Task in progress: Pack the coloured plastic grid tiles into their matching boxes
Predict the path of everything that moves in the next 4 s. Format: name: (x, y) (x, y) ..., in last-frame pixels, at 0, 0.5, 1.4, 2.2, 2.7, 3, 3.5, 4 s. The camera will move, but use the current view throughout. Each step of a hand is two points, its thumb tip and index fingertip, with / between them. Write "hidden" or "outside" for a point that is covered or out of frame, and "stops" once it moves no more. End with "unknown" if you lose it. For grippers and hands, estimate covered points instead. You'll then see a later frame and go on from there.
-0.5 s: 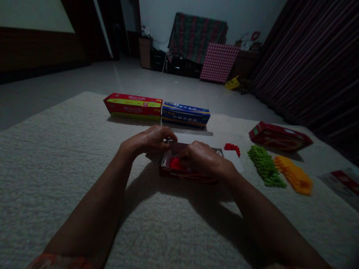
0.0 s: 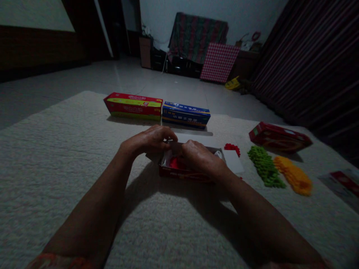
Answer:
red plastic grid tile: (232, 149) (232, 149) (232, 148) (205, 157) (181, 155) (178, 163) stops
right hand: (179, 154)/(176, 158) (184, 154)/(182, 160) (233, 154)/(230, 149) (210, 165)/(206, 156) (185, 164)/(184, 157) (191, 155)/(190, 147) (239, 152)/(234, 140) unknown

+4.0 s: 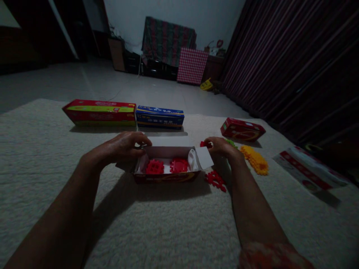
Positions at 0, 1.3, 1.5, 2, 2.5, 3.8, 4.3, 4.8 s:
red plastic grid tile: hidden hidden hidden (206, 147) (206, 145) (155, 167) stops

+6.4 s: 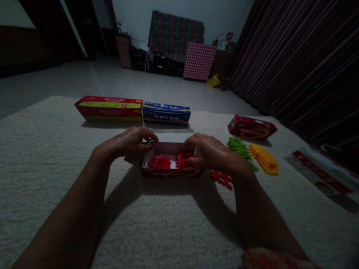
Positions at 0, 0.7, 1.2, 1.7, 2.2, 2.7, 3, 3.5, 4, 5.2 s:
red plastic grid tile: (220, 177) (220, 177) (217, 175) (203, 151) (176, 153) (181, 158) (185, 159) (185, 159) (185, 159) hidden
red plastic grid tile: (227, 184) (227, 184) (227, 184) (227, 184) (227, 184) (227, 184) (227, 184) (220, 173) (233, 155) (183, 156)
right hand: (191, 159)/(186, 151) (227, 179)/(223, 170) (223, 180)/(220, 180) (204, 157)/(202, 150) (181, 157)/(178, 152) (187, 159)/(183, 156) (195, 150)/(193, 147) (225, 178)/(219, 167) (228, 160)/(228, 154) (201, 145)/(198, 139)

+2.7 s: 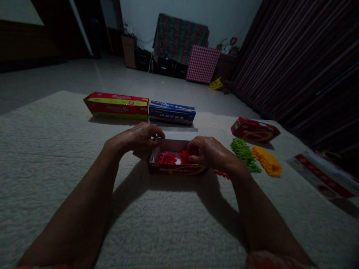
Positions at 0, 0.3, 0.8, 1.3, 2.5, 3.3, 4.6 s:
red plastic grid tile: (223, 174) (223, 174) (224, 172) (237, 155) (188, 154) (188, 154) hidden
left hand: (155, 143)/(162, 139) (156, 143)/(162, 139) (156, 143)/(162, 139) (156, 143)/(163, 140) (157, 141)/(163, 137) (140, 143)/(140, 136) (156, 144)/(157, 132)
right hand: (192, 157)/(189, 153) (201, 148)/(199, 145) (229, 177)/(222, 167) (232, 159)/(232, 154) (208, 143)/(205, 137) (223, 146)/(218, 140) (207, 148)/(211, 128)

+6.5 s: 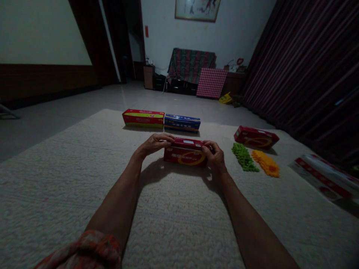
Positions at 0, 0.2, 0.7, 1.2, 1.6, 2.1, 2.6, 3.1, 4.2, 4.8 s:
dark red carton with gold swirl: (186, 152) (187, 153) (185, 153) (186, 154) (190, 153) (194, 154) (193, 154) (190, 145) (217, 122) (224, 122)
left hand: (171, 145)/(173, 143) (172, 148)/(173, 146) (174, 149)/(177, 149) (175, 150)/(179, 152) (178, 149)/(184, 152) (181, 150)/(186, 150) (179, 151)/(185, 153) (179, 147)/(184, 148) (187, 146)/(193, 143) (194, 149)/(198, 148)
right hand: (203, 146)/(205, 146) (205, 147)/(205, 148) (195, 152)/(192, 152) (192, 153)/(185, 154) (206, 149)/(198, 147) (209, 151)/(204, 150) (207, 154)/(202, 156) (191, 162)/(190, 151) (215, 131)/(216, 121) (221, 129)/(217, 121)

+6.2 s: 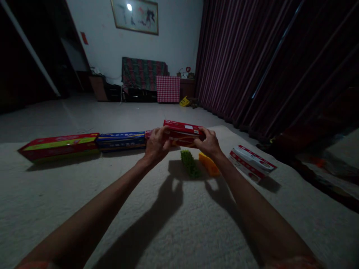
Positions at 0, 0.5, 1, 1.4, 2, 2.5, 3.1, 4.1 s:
dark red carton with gold swirl: (183, 134) (123, 202) (115, 225) (111, 228) (115, 226) (114, 225) (111, 229) (104, 229)
left hand: (167, 140)/(170, 128) (87, 204)/(93, 197) (74, 239)/(82, 220) (73, 245)/(87, 229) (78, 241)/(92, 228) (90, 226)/(104, 214) (74, 231)/(95, 222) (88, 202)/(102, 196)
right hand: (196, 139)/(198, 129) (147, 188)/(149, 183) (139, 220)/(141, 204) (130, 224)/(129, 214) (128, 216)/(127, 209) (126, 220)/(126, 208) (124, 225)/(122, 208) (110, 204)/(107, 203)

